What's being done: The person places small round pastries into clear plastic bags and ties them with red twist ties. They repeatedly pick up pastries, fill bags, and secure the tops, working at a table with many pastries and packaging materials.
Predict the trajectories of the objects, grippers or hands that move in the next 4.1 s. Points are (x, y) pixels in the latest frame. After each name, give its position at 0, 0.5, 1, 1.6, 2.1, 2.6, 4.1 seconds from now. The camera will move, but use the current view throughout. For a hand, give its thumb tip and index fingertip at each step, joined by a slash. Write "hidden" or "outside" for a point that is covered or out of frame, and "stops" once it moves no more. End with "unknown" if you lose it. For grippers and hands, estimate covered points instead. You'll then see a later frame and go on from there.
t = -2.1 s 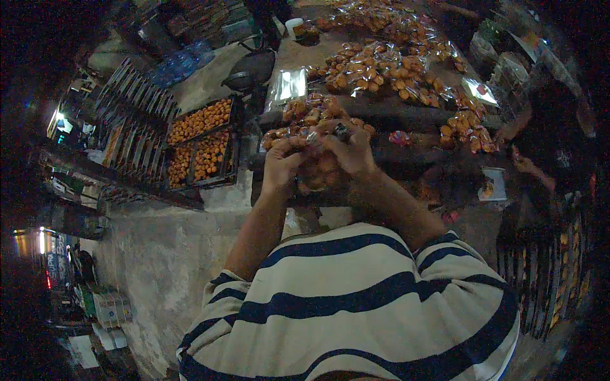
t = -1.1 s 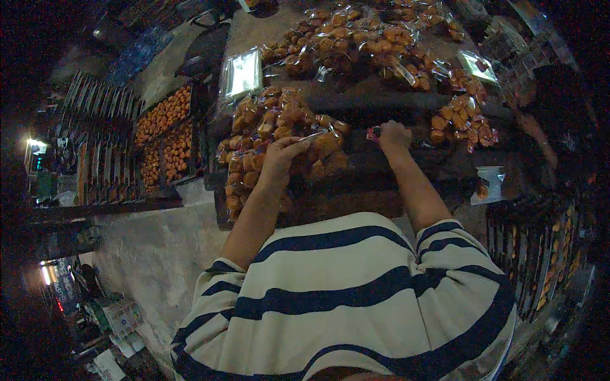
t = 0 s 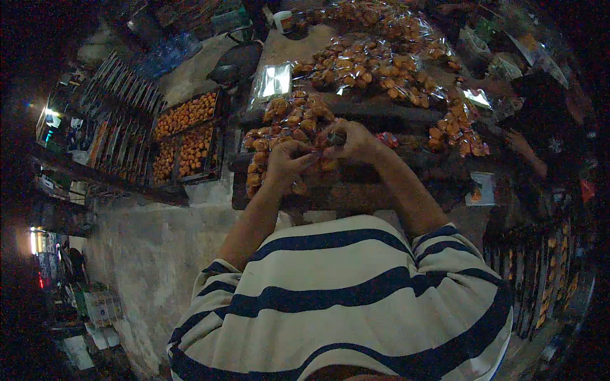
small metal stapler: (336, 139) (331, 124) (402, 100) (338, 95) (342, 95) (314, 123) (351, 133)
clear bag of pastries: (316, 170) (323, 160) (301, 122) hidden hidden hidden hidden
clear bag of pastries: hidden hidden (405, 89) (300, 116) (303, 121) (294, 147) (323, 158)
left hand: (316, 157)/(312, 151) (325, 144)/(323, 138) (296, 124)/(288, 112) (295, 119)/(296, 101) (283, 105)/(294, 102) (280, 131)/(243, 106) (317, 144)/(315, 134)
right hand: (325, 148)/(326, 134) (317, 125)/(327, 121) (397, 103)/(401, 99) (322, 103)/(322, 91) (317, 100)/(314, 100) (288, 147)/(285, 135) (337, 138)/(336, 133)

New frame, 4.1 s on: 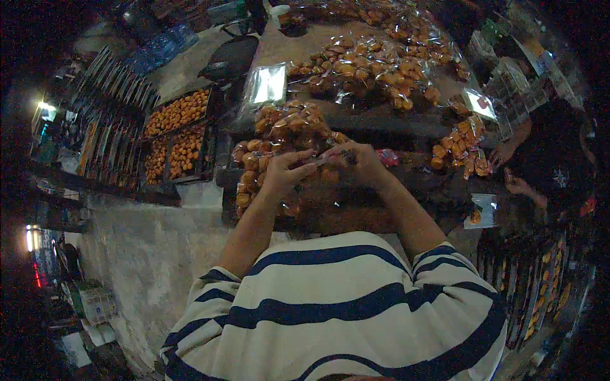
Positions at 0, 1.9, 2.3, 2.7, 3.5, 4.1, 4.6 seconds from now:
small metal stapler: (349, 155) (379, 96) (357, 171) (355, 166) (335, 154) (303, 207) (328, 161)
clear bag of pastries: (317, 183) (296, 132) hidden hidden hidden hidden hidden
clear bag of pastries: hidden (349, 103) (276, 170) (310, 155) (283, 172) (277, 229) (311, 201)
left hand: (311, 167)/(309, 154) (305, 148)/(293, 117) (289, 205)/(290, 171) (307, 173)/(286, 139) (274, 165)/(278, 148) (254, 211)/(227, 178) (297, 172)/(294, 160)
right hand: (334, 162)/(333, 154) (367, 93)/(365, 85) (325, 182)/(324, 161) (320, 174)/(320, 151) (302, 162)/(303, 152) (277, 217)/(272, 206) (308, 173)/(311, 167)

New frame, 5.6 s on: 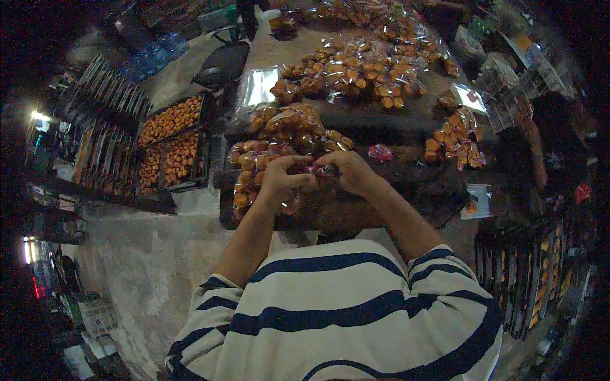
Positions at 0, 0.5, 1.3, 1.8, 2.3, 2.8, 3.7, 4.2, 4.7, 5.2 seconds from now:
small metal stapler: (329, 170) (306, 159) (382, 76) (363, 118) (342, 112) (334, 121) (339, 142) (383, 151) (334, 152) (313, 143)
clear bag of pastries: (319, 195) (300, 197) (291, 114) hidden hidden hidden hidden hidden hidden hidden
clear bag of pastries: hidden hidden (376, 85) (301, 216) (297, 131) (309, 142) (314, 172) (337, 151) (317, 175) (304, 184)
small red label: hidden hidden hidden hidden hidden hidden hidden (378, 154) (319, 160) hidden
left hand: (313, 175)/(309, 165) (305, 176)/(303, 167) (288, 122)/(273, 101) (288, 220)/(309, 190) (276, 117)/(282, 106) (295, 105)/(295, 92) (315, 141)/(305, 121) (329, 138)/(330, 139) (317, 162)/(312, 156) (306, 165)/(305, 157)
right hand: (323, 174)/(322, 164) (289, 163)/(302, 160) (373, 80)/(379, 81) (331, 142)/(321, 129) (310, 120)/(313, 110) (311, 123)/(310, 113) (329, 143)/(334, 136) (380, 151)/(389, 149) (323, 158)/(325, 153) (300, 141)/(312, 142)

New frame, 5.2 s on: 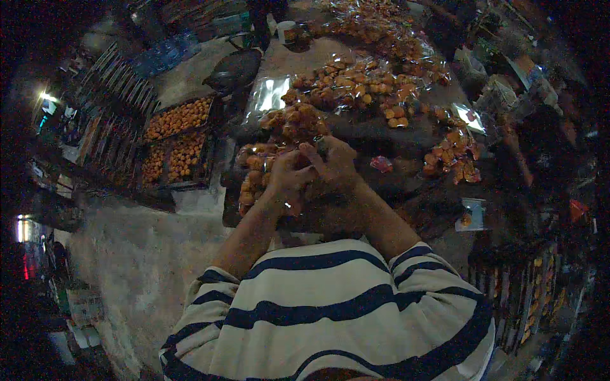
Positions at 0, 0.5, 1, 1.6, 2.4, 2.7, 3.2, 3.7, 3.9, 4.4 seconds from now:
small metal stapler: (322, 148) (373, 139) (318, 184) (274, 191) (263, 212) (257, 215) (258, 212) (305, 203) (327, 191) (332, 188)
clear bag of pastries: (310, 186) (298, 162) hidden hidden hidden hidden hidden hidden hidden hidden
left hand: (313, 168)/(313, 161) (289, 151)/(280, 138) (293, 186)/(303, 185) (272, 181)/(280, 188) (255, 191)/(265, 203) (251, 199)/(260, 210) (252, 196)/(264, 193) (307, 192)/(314, 193) (317, 197)/(325, 194) (312, 206)/(323, 198)
right hand: (310, 145)/(321, 147) (371, 144)/(368, 141) (324, 195)/(317, 181) (398, 164)/(401, 162) (413, 170)/(418, 171) (410, 168)/(417, 170) (411, 174)/(416, 173) (359, 166)/(359, 158) (326, 194)/(324, 188) (338, 202)/(336, 198)

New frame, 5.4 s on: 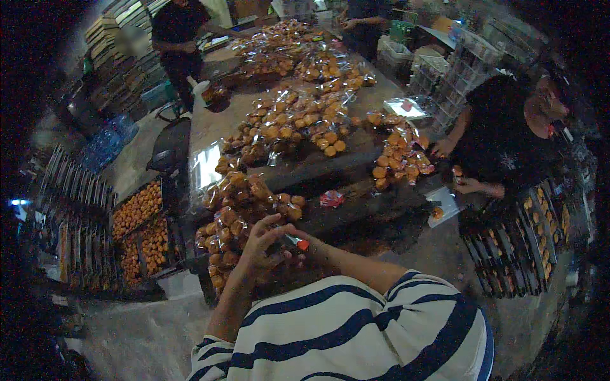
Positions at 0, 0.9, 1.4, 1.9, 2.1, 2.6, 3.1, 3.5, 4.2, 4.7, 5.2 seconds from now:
small metal stapler: (294, 242) (373, 122) (372, 128) (370, 134) (362, 132) (356, 131) (363, 136) hidden hidden hidden (348, 125)
left hand: (286, 251)/(281, 225) (204, 288)/(197, 280) (213, 353)/(208, 351) (224, 347)/(220, 345) (228, 351)/(224, 349) (235, 359)/(231, 356) (243, 351)/(239, 349) (259, 354)/(255, 351) (300, 363)/(295, 361) (312, 368)/(306, 367) (318, 372)/(313, 372)
right hand: (296, 223)/(278, 243) (362, 121)/(369, 128) (365, 131)/(367, 127) (359, 137)/(365, 141) (353, 134)/(361, 139) (350, 133)/(360, 138) (356, 138)/(362, 137) (367, 107)/(368, 115) (383, 125)/(390, 120) (349, 127)/(349, 130) (342, 124)/(341, 131)

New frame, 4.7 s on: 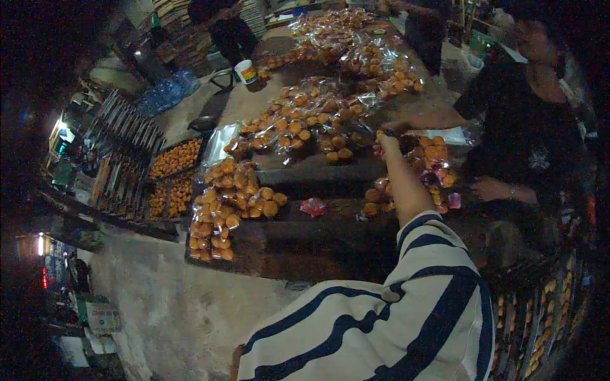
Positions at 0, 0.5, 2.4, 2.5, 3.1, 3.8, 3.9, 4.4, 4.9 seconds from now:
small metal stapler: hidden (377, 131) (215, 225) (219, 219) (233, 205) (207, 250) (215, 248) (218, 218) (220, 211)
clear bag of pastries: hidden hidden (193, 238) (196, 231) (206, 215) (192, 258) (192, 257) (209, 228) (207, 238)
left hand: (249, 347)/(248, 344) (251, 353)/(249, 351) (188, 233)/(189, 222) (191, 228)/(190, 216) (200, 211)/(208, 199) (186, 250)/(188, 226) (182, 249)/(190, 229) (194, 204)/(211, 195) (204, 223)/(204, 199)
right hand: (376, 134)/(377, 137) (370, 129)/(369, 136) (196, 232)/(200, 222) (199, 226)/(203, 216) (213, 210)/(217, 198) (189, 251)/(193, 235) (192, 247)/(198, 230) (212, 213)/(212, 199) (211, 215)/(210, 207)

